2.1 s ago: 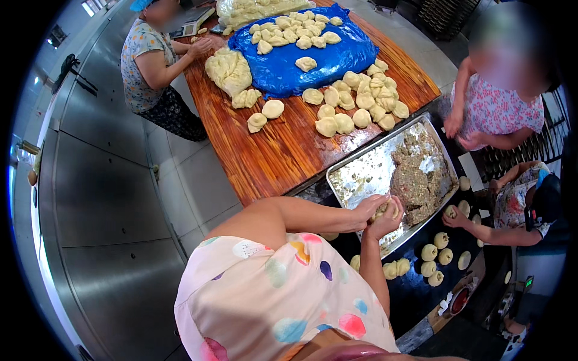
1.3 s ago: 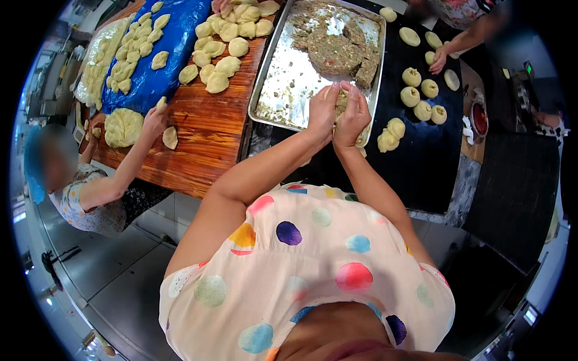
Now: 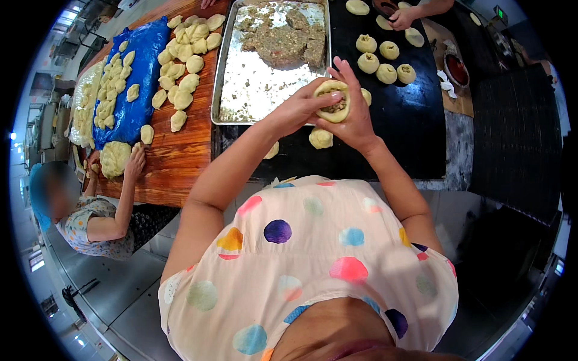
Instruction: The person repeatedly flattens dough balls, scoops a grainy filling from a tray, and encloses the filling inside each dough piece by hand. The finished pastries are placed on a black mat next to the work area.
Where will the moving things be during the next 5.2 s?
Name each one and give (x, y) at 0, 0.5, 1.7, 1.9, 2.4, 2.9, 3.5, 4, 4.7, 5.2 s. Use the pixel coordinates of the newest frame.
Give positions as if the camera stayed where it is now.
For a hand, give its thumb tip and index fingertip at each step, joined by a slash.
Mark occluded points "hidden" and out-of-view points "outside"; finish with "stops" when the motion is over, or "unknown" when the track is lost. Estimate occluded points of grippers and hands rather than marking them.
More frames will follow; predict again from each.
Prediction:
filled dough bun: (332, 100) (342, 99) (339, 111) (336, 103) (341, 110) (330, 104) (326, 112) (331, 115) (346, 115) (367, 118)
left hand: (339, 92)/(342, 81) (336, 67)/(344, 68) (324, 73)/(351, 86) (316, 74)/(348, 82) (326, 71)/(349, 85) (321, 74)/(337, 77) (317, 84)/(330, 85) (323, 87)/(338, 89) (333, 77)/(354, 88) (356, 85)/(365, 103)
right hand: (316, 113)/(336, 68) (336, 92)/(344, 65) (330, 118)/(334, 110) (331, 103)/(340, 102) (328, 115)/(336, 107) (321, 104)/(329, 77) (329, 103)/(328, 81) (338, 99)/(339, 89) (354, 103)/(351, 89) (394, 98)/(377, 95)

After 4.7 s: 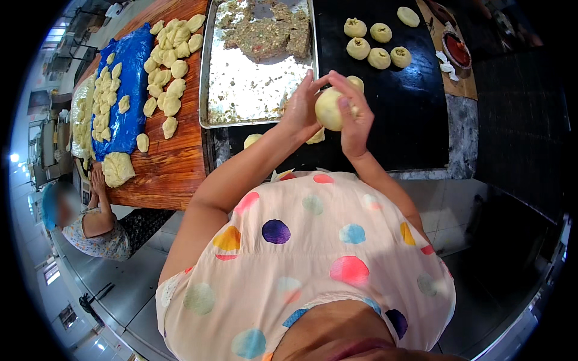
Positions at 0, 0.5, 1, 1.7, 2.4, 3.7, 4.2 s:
filled dough bun: (332, 108) (359, 107) (352, 95) (416, 76) stops
plain dough piece: (354, 85) (354, 85) (354, 85) (354, 85) (337, 95) (373, 148) (385, 149)
left hand: (310, 71)/(336, 80) (340, 75)/(353, 93) (357, 55)/(370, 72) (330, 96)/(331, 97) (316, 122)/(320, 128) (301, 125)/(309, 130) (303, 132)/(310, 136)
right hand: (331, 101)/(328, 85) (383, 86)/(365, 84) (367, 70)/(361, 71) (408, 78)/(423, 76) (338, 93)/(346, 91) (387, 119)/(405, 116) (370, 122)/(389, 115)

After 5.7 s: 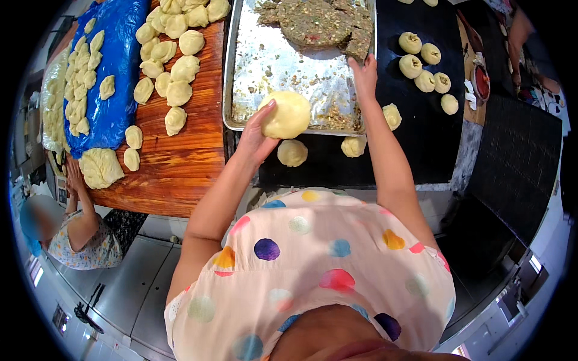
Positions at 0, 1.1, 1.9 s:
plain dough piece: (285, 115) (269, 116) (279, 107)
lump of grainy filling: (359, 50) (344, 51) (312, 68)
left hand: (271, 102)/(281, 100) (256, 108)/(265, 105) (266, 98)/(272, 96)
right hand: (349, 57)/(365, 51) (333, 61)/(350, 45) (313, 84)/(315, 60)

